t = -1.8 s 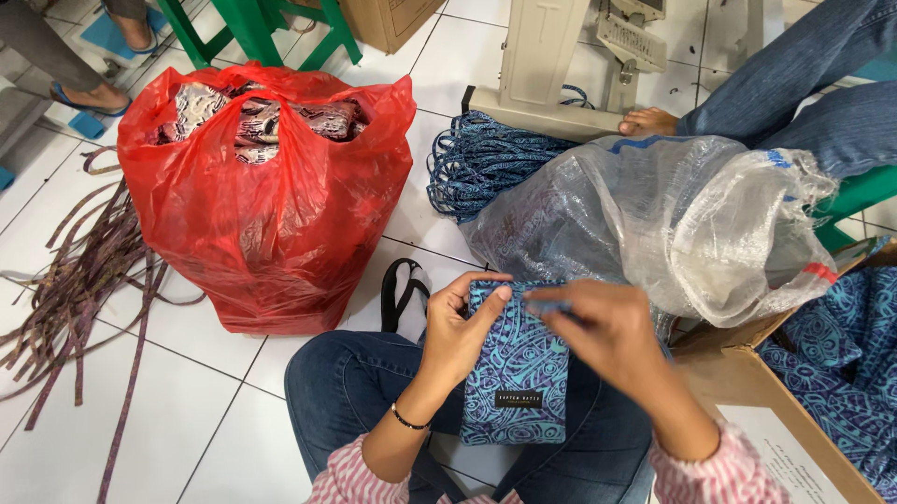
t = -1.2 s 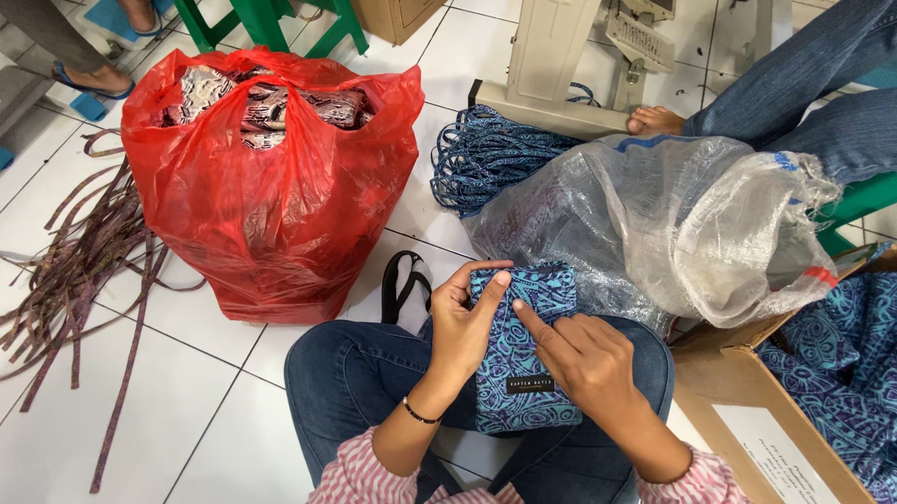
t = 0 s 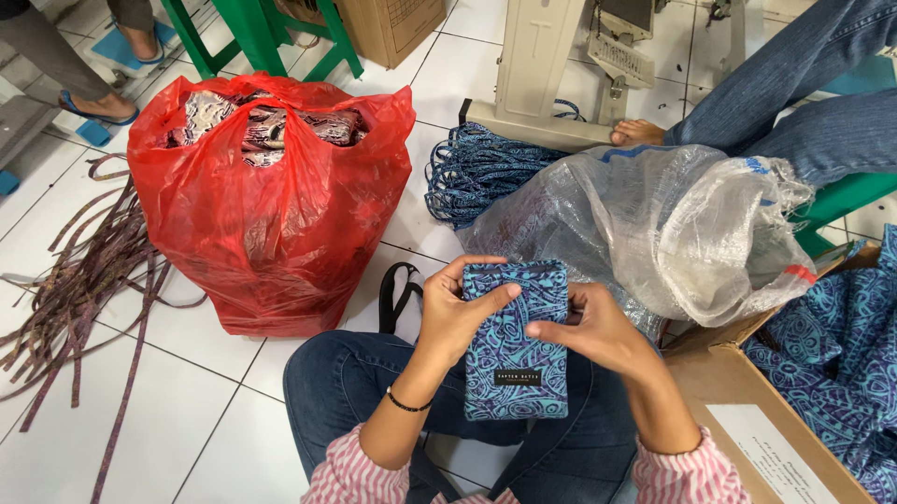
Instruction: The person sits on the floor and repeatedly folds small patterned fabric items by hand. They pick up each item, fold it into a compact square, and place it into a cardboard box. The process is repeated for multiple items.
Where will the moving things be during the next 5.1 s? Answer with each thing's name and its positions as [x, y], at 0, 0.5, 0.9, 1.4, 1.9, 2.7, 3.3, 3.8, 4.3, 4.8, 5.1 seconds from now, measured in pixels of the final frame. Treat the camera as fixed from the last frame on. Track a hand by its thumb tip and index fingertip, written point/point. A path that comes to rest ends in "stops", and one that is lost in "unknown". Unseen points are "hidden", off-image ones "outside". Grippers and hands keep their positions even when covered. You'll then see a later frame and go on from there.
blue patterned fabric pouch: [516, 340] [529, 327] [525, 331] [519, 337] [531, 341] [524, 331] [524, 334] [526, 338] [506, 328] [493, 316] [501, 312]
small white marking stick: hidden hidden hidden hidden hidden hidden hidden hidden hidden [599, 298] [552, 312]
left hand: [517, 288]/[508, 262] [522, 308]/[521, 294] [514, 310]/[515, 300] [512, 321]/[513, 305] [524, 327]/[521, 311] [513, 318]/[513, 302] [495, 306]/[508, 300] [507, 316]/[514, 309] [496, 304]/[496, 295] [480, 296]/[481, 288] [491, 294]/[490, 286]
right hand: [534, 328]/[529, 310] [541, 308]/[538, 297] [537, 309]/[535, 300] [547, 295]/[539, 286] [560, 275]/[560, 286] [537, 313]/[534, 301] [535, 312]/[532, 298] [538, 315]/[534, 303] [586, 256]/[574, 287] [596, 301]/[587, 290] [550, 319]/[555, 294]

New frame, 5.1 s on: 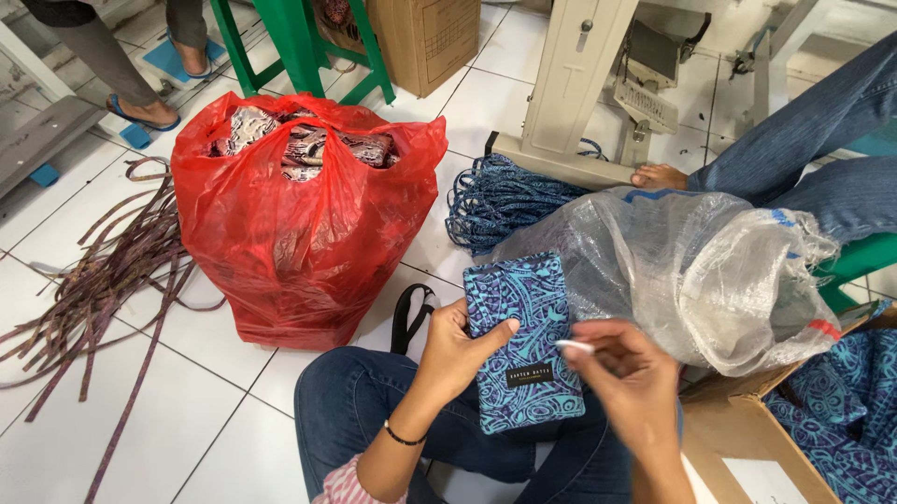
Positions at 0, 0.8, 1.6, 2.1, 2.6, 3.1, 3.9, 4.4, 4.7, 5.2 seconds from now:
blue patterned fabric pouch: [523, 342] [514, 330] [507, 313] [508, 311] [506, 325] [506, 349] [844, 356] outside outside outside
small white marking stick: [573, 346] [531, 321] [526, 316] [527, 322] [525, 325] [584, 310] hidden hidden hidden hidden
left hand: [514, 323]/[513, 314] [517, 326]/[516, 317] [511, 321]/[507, 310] [509, 324]/[503, 308] [509, 329]/[505, 316] [502, 330]/[502, 321] [478, 310]/[496, 286] [452, 320]/[463, 315] [451, 328]/[457, 318] [428, 348]/[433, 338]
right hand: [571, 352]/[578, 328] [536, 328]/[542, 325] [526, 321]/[538, 333] [524, 325]/[537, 336] [526, 327]/[536, 339] [595, 315]/[606, 305] [841, 421]/[821, 442] outside outside [654, 276]/[652, 274]

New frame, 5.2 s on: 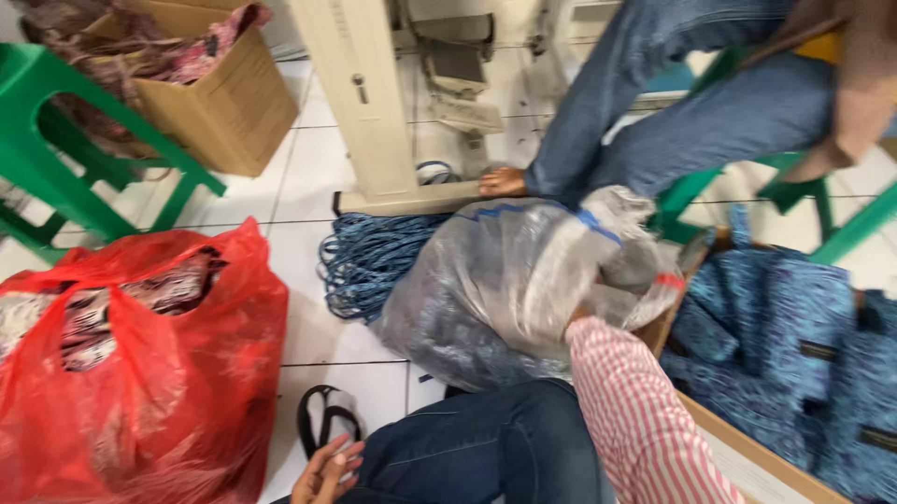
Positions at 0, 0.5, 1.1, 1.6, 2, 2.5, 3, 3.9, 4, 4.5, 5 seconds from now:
blue and purple patterned fabric pouch: hidden hidden hidden [761, 261] [442, 439] [447, 482] outside [466, 458] [468, 465] [434, 473] [423, 463]
left hand: [345, 450]/[350, 431] [364, 429]/[371, 414] [326, 458]/[337, 437] [348, 438]/[356, 413] [419, 434]/[408, 400] [408, 492]/[382, 425] [420, 484]/[403, 470] [423, 445]/[412, 438] [430, 440]/[411, 455] [383, 419]/[395, 418] [371, 416]/[386, 413]
right hand: [533, 265]/[532, 262] [532, 299]/[531, 293] [654, 237]/[645, 222] [828, 308]/[822, 292] [488, 472]/[483, 434] [477, 430]/[487, 415] [485, 439]/[515, 431] [484, 389]/[499, 394] [483, 384]/[497, 393] [463, 406]/[455, 405] [454, 416]/[445, 423]

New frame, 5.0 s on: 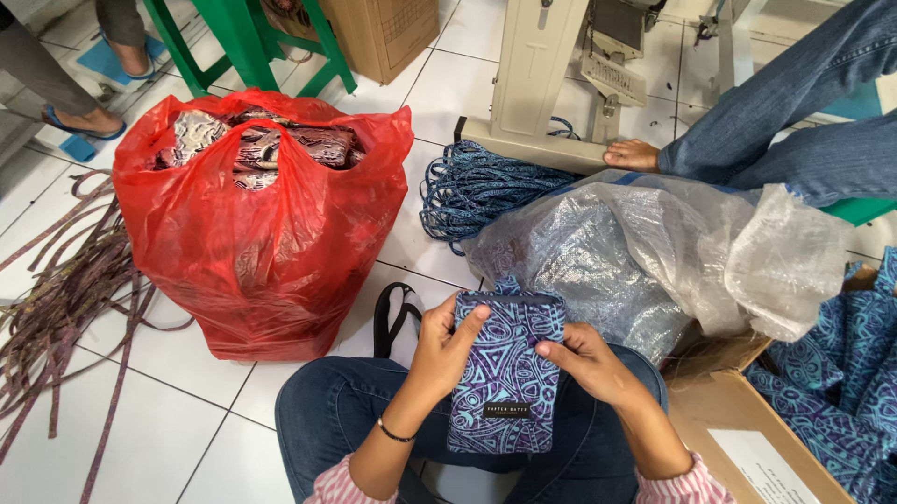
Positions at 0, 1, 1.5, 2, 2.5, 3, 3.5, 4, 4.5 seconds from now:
blue and purple patterned fabric pouch: [506, 372] [513, 392] [513, 397] [504, 388] [509, 387] [524, 397] [525, 395] [524, 391] [525, 380]
left hand: [485, 310]/[491, 316] [507, 356]/[508, 335] [490, 326]/[501, 323] [478, 310]/[484, 298] [509, 334]/[491, 307] [525, 362]/[514, 326] [526, 356]/[515, 314] [519, 358]/[507, 294] [520, 360]/[513, 296]
right hand: [540, 347]/[526, 351] [537, 329]/[531, 326] [544, 358]/[508, 317] [517, 369]/[513, 350] [528, 383]/[534, 355] [552, 332]/[561, 344] [538, 333]/[553, 336] [537, 312]/[547, 317] [533, 326]/[535, 318]

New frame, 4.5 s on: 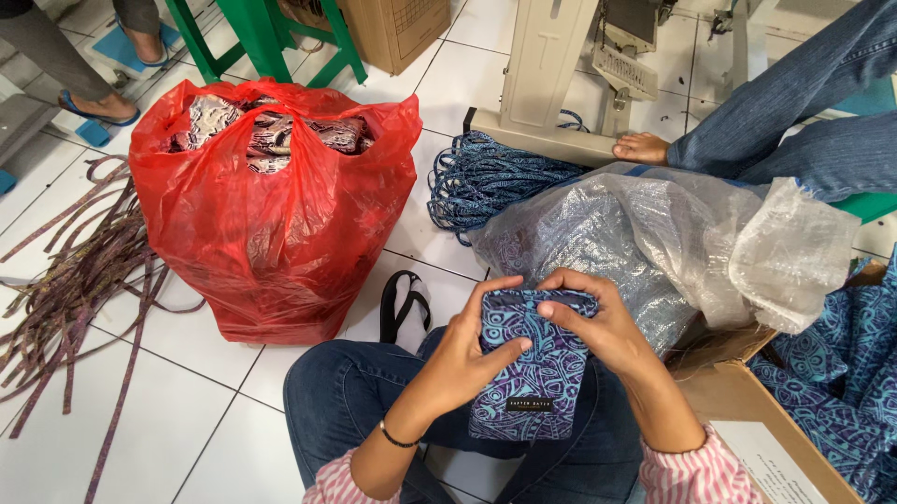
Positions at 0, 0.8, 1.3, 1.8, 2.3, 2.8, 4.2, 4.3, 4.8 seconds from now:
blue and purple patterned fabric pouch: [531, 364] [520, 372] [466, 315] [457, 296] [452, 301] [472, 337] [500, 360] [495, 352] [497, 325]
left hand: [527, 343]/[521, 281] [496, 300]/[509, 301] [459, 275]/[457, 278] [437, 269]/[442, 269] [417, 256]/[432, 272] [429, 261]/[442, 266] [492, 301]/[485, 286] [475, 287]/[471, 279] [491, 308]/[486, 289]
right hand: [540, 312]/[542, 304] [529, 311]/[530, 302] [473, 312]/[489, 274] [473, 311]/[466, 293] [463, 308]/[452, 289] [479, 330]/[463, 306] [524, 288]/[520, 285] [512, 312]/[504, 298] [507, 300]/[501, 295]

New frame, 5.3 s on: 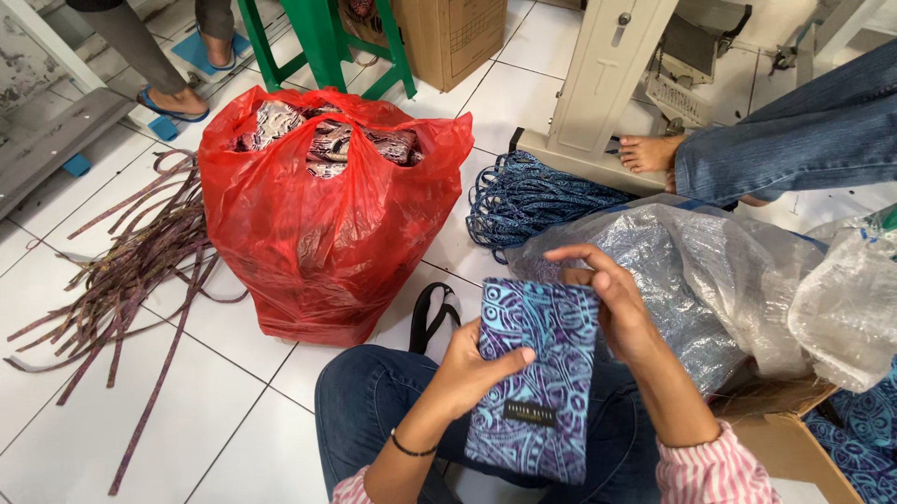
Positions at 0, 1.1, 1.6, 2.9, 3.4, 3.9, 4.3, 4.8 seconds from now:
blue and purple patterned fabric pouch: [534, 379] [534, 406] [527, 380] [510, 363] [517, 366] [522, 363] [521, 359] [541, 364]
left hand: [531, 354]/[529, 336] [531, 387]/[534, 368] [527, 378]/[524, 351] [484, 300]/[496, 306] [487, 296]/[502, 307] [495, 295]/[508, 301] [522, 312]/[513, 286] [539, 315]/[533, 288]
right hand: [595, 283]/[551, 268] [556, 315]/[528, 311] [545, 336]/[538, 320] [507, 368]/[508, 326] [533, 365]/[525, 348] [535, 366]/[531, 351] [574, 332]/[597, 301] [548, 296]/[563, 297]

